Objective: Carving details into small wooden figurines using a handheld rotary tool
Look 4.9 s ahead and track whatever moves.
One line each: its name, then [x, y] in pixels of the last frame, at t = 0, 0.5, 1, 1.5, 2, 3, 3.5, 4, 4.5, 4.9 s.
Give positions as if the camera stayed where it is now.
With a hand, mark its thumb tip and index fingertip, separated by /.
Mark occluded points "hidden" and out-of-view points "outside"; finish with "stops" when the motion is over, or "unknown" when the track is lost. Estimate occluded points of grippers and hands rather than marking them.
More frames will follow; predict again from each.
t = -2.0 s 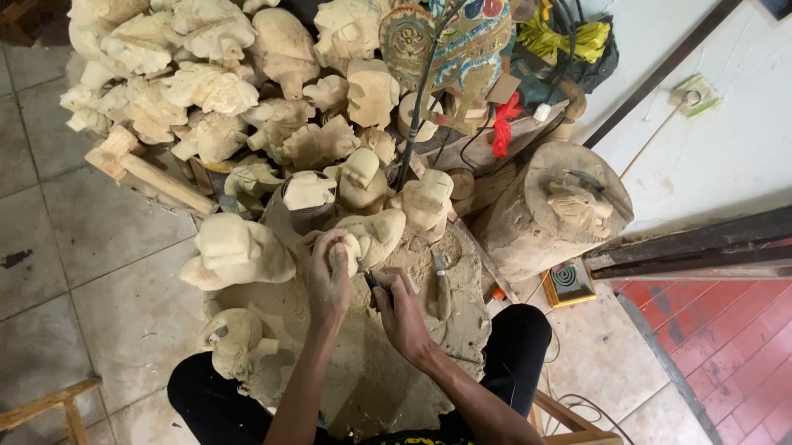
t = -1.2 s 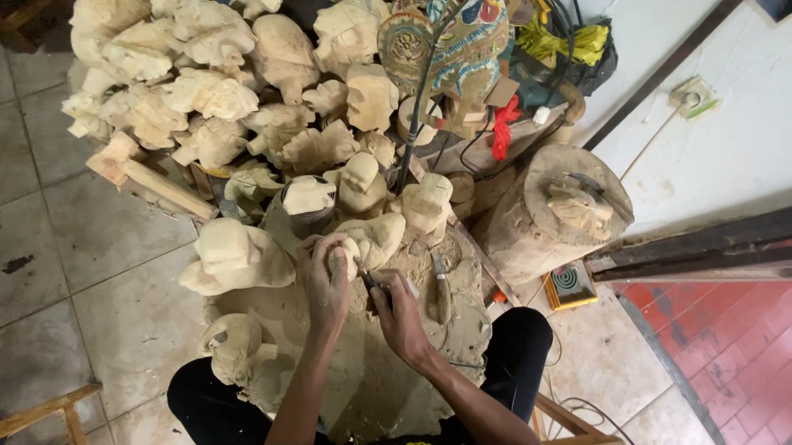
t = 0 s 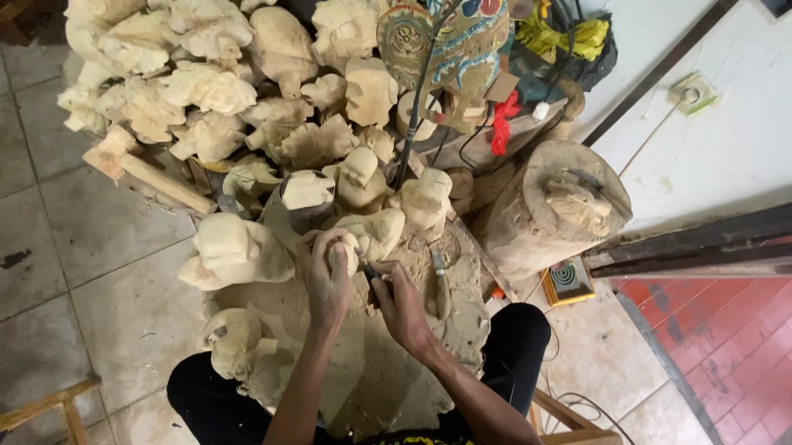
black corded rotary tool: [380, 284] [377, 289] [378, 290] [377, 291] [410, 276] [396, 270] stops
left hand: [338, 245]/[344, 233] [332, 244]/[343, 232] [338, 244]/[344, 232] [337, 243]/[346, 230] [372, 286]/[354, 240] [368, 267]/[333, 234] stops
right hand: [379, 281]/[373, 271] [380, 287]/[373, 279] [381, 286]/[374, 280] [377, 287]/[370, 276] [397, 280]/[399, 257] [377, 273]/[371, 266] [381, 275]/[376, 270] [380, 274]/[375, 268] [382, 275]/[371, 262] [383, 277]/[373, 260]

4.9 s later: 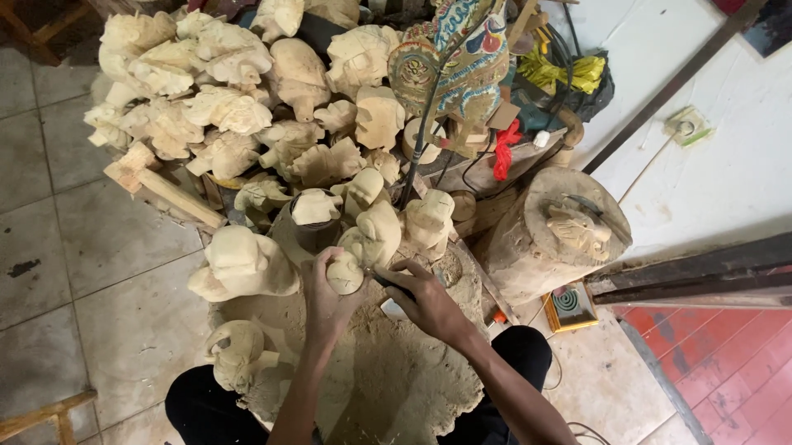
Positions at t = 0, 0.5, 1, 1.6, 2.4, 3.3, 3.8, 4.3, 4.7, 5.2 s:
pale wooden puppet head carving: [365, 245] [366, 246] [365, 245] [367, 247] [368, 256] [374, 266] stops
black corded rotary tool: [397, 289] [398, 291] [397, 289] [402, 282] [406, 280] [416, 281] [420, 276] stops
left hand: [370, 284]/[339, 248] [370, 284]/[340, 249] [372, 284]/[341, 250] [376, 284]/[340, 244] [380, 297]/[344, 243] [378, 311]/[358, 245] stops
right hand: [386, 291]/[377, 275] [386, 288]/[376, 274] [385, 287]/[373, 273] [382, 284]/[378, 278] [384, 283]/[376, 271] [397, 292]/[390, 280] [401, 287]/[392, 278] [406, 282]/[399, 277] [402, 285]/[395, 278] [403, 283]/[392, 277]

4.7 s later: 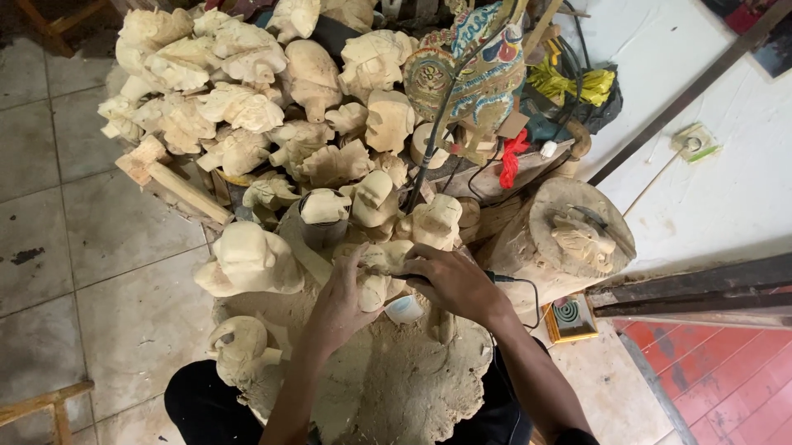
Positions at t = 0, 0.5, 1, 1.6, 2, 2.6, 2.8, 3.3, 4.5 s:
left hand: [384, 313]/[369, 244] [382, 313]/[367, 244] [387, 311]/[364, 238] [385, 310]/[366, 242] [381, 314]/[361, 248] [385, 304]/[346, 237] [385, 306]/[344, 237] [388, 311]/[349, 238] [385, 315]/[359, 249]
right hand: [408, 287]/[402, 279] [409, 285]/[398, 279] [409, 288]/[403, 280] [402, 289]/[392, 280] [398, 296]/[391, 284] [391, 287]/[390, 282] [384, 281]/[382, 278] [389, 280]/[389, 280] [403, 285]/[398, 280]

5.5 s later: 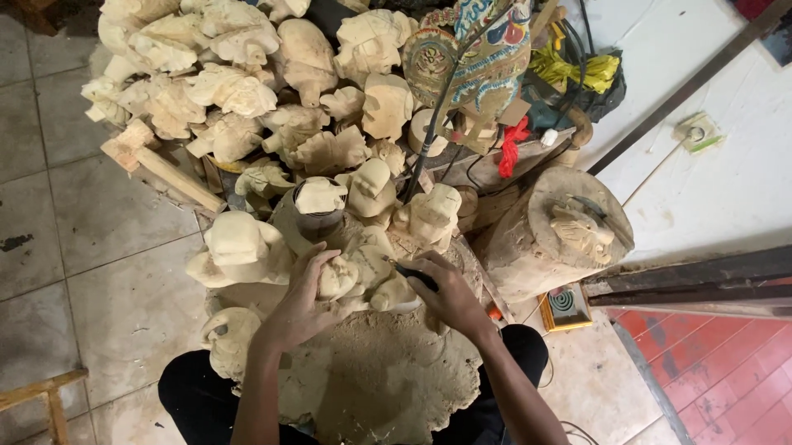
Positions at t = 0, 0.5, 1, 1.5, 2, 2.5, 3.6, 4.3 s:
pale wooden puppet head carving: [366, 269] [372, 275] [375, 275] [372, 284] [355, 276] [346, 271] [349, 279] [353, 300]
black corded rotary tool: [423, 279] [416, 280] [423, 278] [430, 276] [419, 286] [403, 291] [424, 280] [406, 291]
left hand: [354, 310]/[340, 252] [362, 293]/[355, 251] [360, 291]/[363, 250] [362, 269]/[363, 245] [367, 275]/[369, 233] [359, 240]/[341, 220] [368, 258]/[359, 235] [353, 293]/[359, 249]
right hand: [409, 282]/[401, 270] [398, 279]/[396, 270] [403, 280]/[400, 274] [412, 275]/[407, 267] [401, 289]/[396, 276] [386, 286]/[380, 275] [406, 283]/[402, 275] [387, 285]/[379, 275]

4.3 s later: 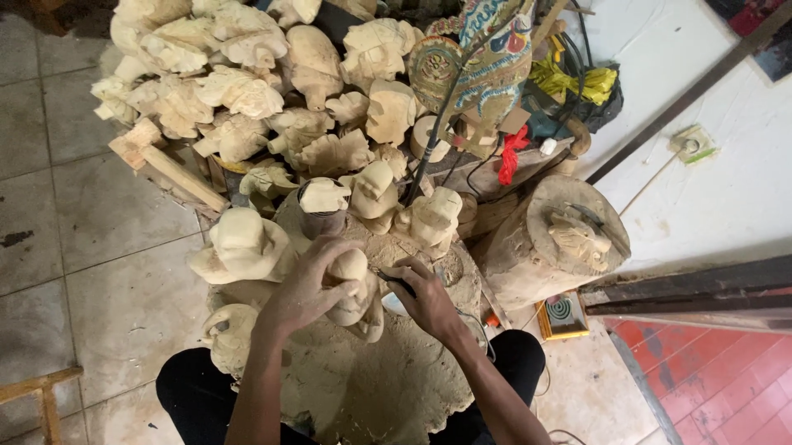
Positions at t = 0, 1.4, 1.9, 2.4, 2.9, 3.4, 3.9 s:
pale wooden puppet head carving: [355, 294] [374, 281] [375, 283] [378, 273] [357, 262] [361, 261] [368, 260]
black corded rotary tool: [407, 288] [432, 277] [429, 276] [436, 284] [401, 286] stops
left hand: [356, 287]/[363, 244] [373, 246]/[366, 231] [374, 249]/[369, 234] [365, 247]/[356, 236] [344, 265]/[333, 253] [346, 266]/[337, 251] [346, 263]/[344, 251]
right hand: [389, 281]/[381, 271] [413, 276]/[405, 268] [406, 274]/[403, 265] [421, 280]/[416, 265] [394, 287]/[390, 279] [391, 277]/[387, 274] [396, 281]/[387, 270]

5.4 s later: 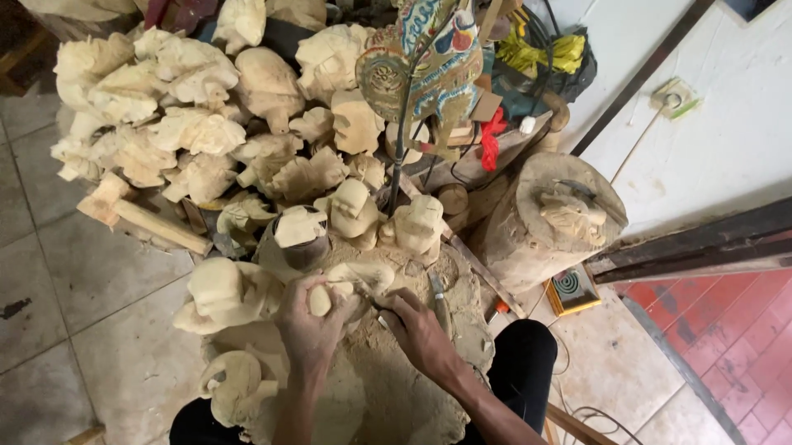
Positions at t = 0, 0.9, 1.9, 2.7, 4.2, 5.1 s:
black corded rotary tool: [391, 314] [386, 294] [382, 303] [382, 310] [390, 311] [392, 315]
right hand: [384, 314]/[376, 300] [378, 293]/[370, 283] [371, 302]/[367, 289] [372, 306]/[368, 293] [382, 308]/[375, 295] [379, 312]/[375, 304]

